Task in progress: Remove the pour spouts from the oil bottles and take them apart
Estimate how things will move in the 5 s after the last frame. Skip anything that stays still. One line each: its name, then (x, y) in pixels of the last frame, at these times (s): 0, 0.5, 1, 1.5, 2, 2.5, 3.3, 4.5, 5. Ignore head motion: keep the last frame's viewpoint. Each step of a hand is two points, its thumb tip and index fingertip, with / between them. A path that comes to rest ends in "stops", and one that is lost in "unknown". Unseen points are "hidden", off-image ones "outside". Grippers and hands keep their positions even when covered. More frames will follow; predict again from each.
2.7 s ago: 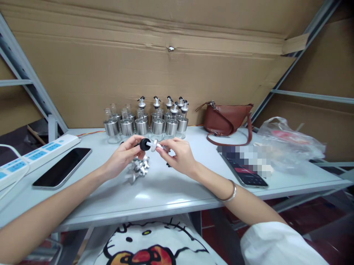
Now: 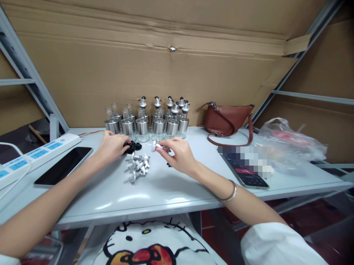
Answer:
silver pour spout body: (155, 146) (152, 149) (149, 149) (154, 149) (148, 161) hidden hidden hidden hidden
glass oil bottle with steel sleeve: (172, 127) (172, 127) (172, 127) (172, 127) (172, 127) (172, 127) (172, 127) (180, 136) (180, 137)
silver pour spout body: (175, 109) (175, 109) (175, 109) (175, 109) (175, 109) (175, 109) (175, 109) (185, 115) (186, 116)
left hand: (130, 146)/(129, 147) (129, 147)/(130, 148) (130, 144)/(129, 146) (149, 169)/(151, 148) (145, 174)/(152, 160) (145, 171)/(150, 159) (147, 168)/(147, 159) stops
right hand: (157, 148)/(158, 149) (155, 151)/(156, 152) (157, 153)/(152, 149) (157, 157)/(159, 156) (156, 166)/(151, 164) (156, 164)/(151, 161) (173, 136)/(171, 124) (184, 121)/(191, 116) (184, 119)/(187, 115)

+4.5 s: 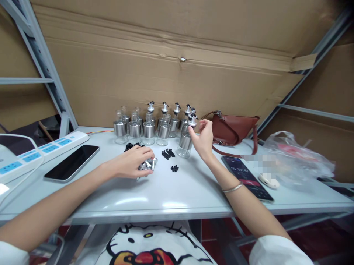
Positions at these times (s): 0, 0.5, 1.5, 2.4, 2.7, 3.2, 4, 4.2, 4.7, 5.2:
glass oil bottle with steel sleeve: (186, 141) (186, 142) (170, 173) (166, 177) (165, 178) (169, 182) (170, 185) (170, 185) (169, 185) (187, 153)
silver pour spout body: (192, 121) (193, 122) (177, 141) (170, 149) (171, 150) (172, 152) (175, 148) (174, 147) (182, 137) (224, 114)
black rubber stopper: hidden hidden (176, 148) hidden hidden hidden (175, 156) (175, 155) (179, 145) (218, 120)
left hand: (152, 170)/(152, 163) (152, 170)/(151, 163) (167, 194)/(177, 166) (164, 194)/(172, 175) (166, 194)/(171, 175) (170, 201)/(176, 179) (169, 204)/(176, 181) (169, 203)/(177, 181) (167, 202)/(177, 181) (166, 189)/(169, 168)
right hand: (191, 127)/(198, 123) (191, 125)/(193, 122) (184, 146)/(176, 138) (175, 155)/(169, 146) (174, 155)/(164, 150) (179, 152)/(164, 151) (185, 146)/(167, 149) (186, 143)/(165, 150) (183, 167)/(172, 136) (199, 127)/(214, 115)

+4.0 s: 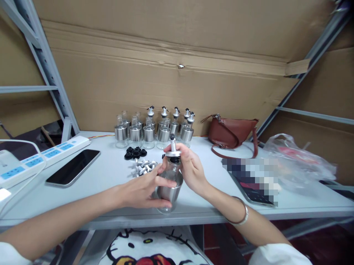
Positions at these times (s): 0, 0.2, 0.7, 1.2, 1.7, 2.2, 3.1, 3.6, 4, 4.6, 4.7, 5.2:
glass oil bottle with steel sleeve: hidden hidden hidden (184, 156) (187, 142) (186, 144) (183, 144) (178, 141) (175, 135) stops
silver pour spout body: (173, 152) (173, 151) (179, 141) (219, 119) (208, 124) (203, 125) (197, 127) (187, 134) (179, 139) (178, 141) (178, 141) (165, 150)
small black spout cap: hidden hidden hidden (232, 107) (210, 117) (205, 117) (198, 120) (185, 128) hidden hidden hidden (163, 143)
black rubber stopper: (174, 160) (174, 159) (178, 149) (214, 124) (207, 129) (202, 130) (196, 132) (189, 138) (182, 144) (181, 145) (181, 145) (167, 156)
left hand: (169, 208)/(175, 185) (169, 207)/(176, 185) (167, 207)/(176, 185) (165, 193)/(169, 171) (163, 184)/(168, 174) (162, 183)/(169, 173) (143, 144)/(146, 136) (136, 140)/(138, 135) (137, 142)/(138, 134) unknown
right hand: (183, 150)/(166, 153) (184, 146)/(164, 153) (182, 170)/(171, 140) (197, 131)/(211, 119) (192, 129)/(204, 122) (190, 130)/(200, 124) (186, 135)/(195, 125) (184, 139)/(185, 135) (179, 146)/(176, 141) (177, 147)/(173, 135) (177, 147)/(173, 136) (161, 159)/(165, 155)

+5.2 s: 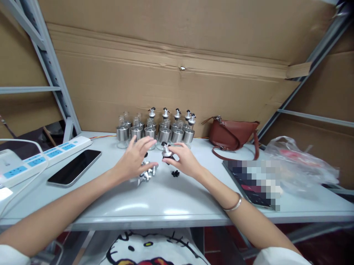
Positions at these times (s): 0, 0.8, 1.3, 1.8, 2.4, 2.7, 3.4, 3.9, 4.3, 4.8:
silver pour spout body: (166, 152) (155, 175) (158, 188) (161, 187) (162, 191) (162, 192) (161, 192) (162, 195) (162, 201) (156, 189)
black plastic spout lever: hidden hidden (164, 176) hidden hidden hidden (167, 179) (166, 185) (164, 181) (173, 150)
small black spout cap: (164, 144) (151, 161) hidden hidden hidden hidden (161, 174) (161, 177) (160, 175) (159, 173)
black rubber stopper: (168, 158) (155, 180) (157, 194) (158, 194) (159, 198) (158, 199) (159, 199) (159, 202) (157, 207) (152, 195)
left hand: (155, 160)/(156, 142) (156, 178)/(162, 170) (163, 192)/(159, 187) (163, 196)/(159, 187) (163, 202)/(163, 190) (162, 203)/(162, 192) (164, 197)/(164, 193) (164, 201)/(163, 196) (159, 207)/(158, 203) (158, 191)/(151, 193)
right hand: (162, 160)/(166, 156) (161, 171)/(167, 178) (161, 187)/(158, 170) (162, 181)/(160, 174) (164, 184)/(164, 180) (167, 186)/(164, 182) (165, 186)/(160, 176) (169, 187)/(162, 180) (177, 183)/(165, 183) (176, 146)/(177, 151)

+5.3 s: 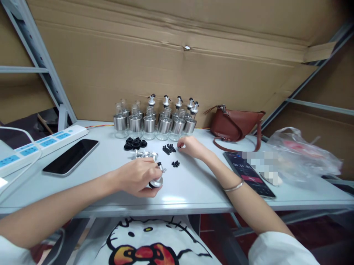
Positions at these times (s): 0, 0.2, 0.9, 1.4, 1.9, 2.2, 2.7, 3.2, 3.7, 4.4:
silver pour spout body: (157, 180) (156, 180) (156, 180) (157, 179) (157, 179) (156, 180) (157, 178) (155, 171) stops
black plastic spout lever: (181, 146) (175, 146) (172, 150) (172, 150) (173, 150) (173, 148) hidden hidden hidden hidden
black rubber stopper: (153, 185) (152, 185) (152, 185) (152, 184) (152, 185) (152, 184) (152, 182) (149, 175) stops
left hand: (159, 181)/(150, 186) (159, 181)/(150, 186) (159, 181)/(151, 185) (159, 180)/(152, 184) (160, 180)/(152, 184) (160, 180)/(153, 184) (159, 179)/(154, 181) (149, 177)/(151, 170) (147, 178)/(151, 172) (151, 175)/(153, 174)
right hand: (181, 149)/(178, 149) (180, 151)/(175, 151) (169, 155)/(165, 151) (167, 155)/(164, 153) (170, 154)/(166, 151) (175, 152)/(170, 147) (173, 148)/(169, 147) (164, 160)/(161, 164) (160, 160)/(166, 169) (170, 151)/(171, 153)

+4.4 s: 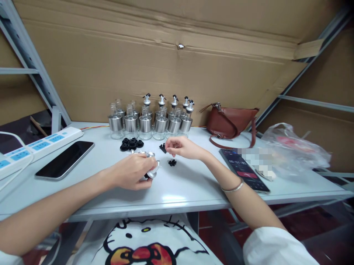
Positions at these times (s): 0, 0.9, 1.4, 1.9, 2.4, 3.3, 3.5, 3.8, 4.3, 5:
silver pour spout body: (153, 172) (154, 170) (155, 172) (155, 171) (155, 172) (153, 170) (155, 168) (157, 162) (155, 155) (154, 150)
black rubber stopper: (147, 176) (150, 175) (150, 176) (150, 176) (150, 176) (149, 175) (151, 172) (153, 164) (150, 154) (147, 149)
left hand: (147, 174)/(149, 174) (155, 175)/(155, 175) (156, 175)/(155, 174) (156, 175)/(155, 174) (156, 175)/(154, 173) (152, 173)/(156, 169) (154, 173)/(155, 168) (158, 169)/(153, 160) (150, 157)/(151, 153) (147, 151)/(149, 149)
right hand: (166, 150)/(167, 152) (179, 157)/(175, 158) (184, 156)/(174, 161) (178, 164)/(171, 162) (173, 170)/(166, 163) (163, 163)/(166, 157) (154, 167)/(161, 163) (155, 160)/(164, 166) (156, 157)/(157, 162) (159, 153)/(155, 152)

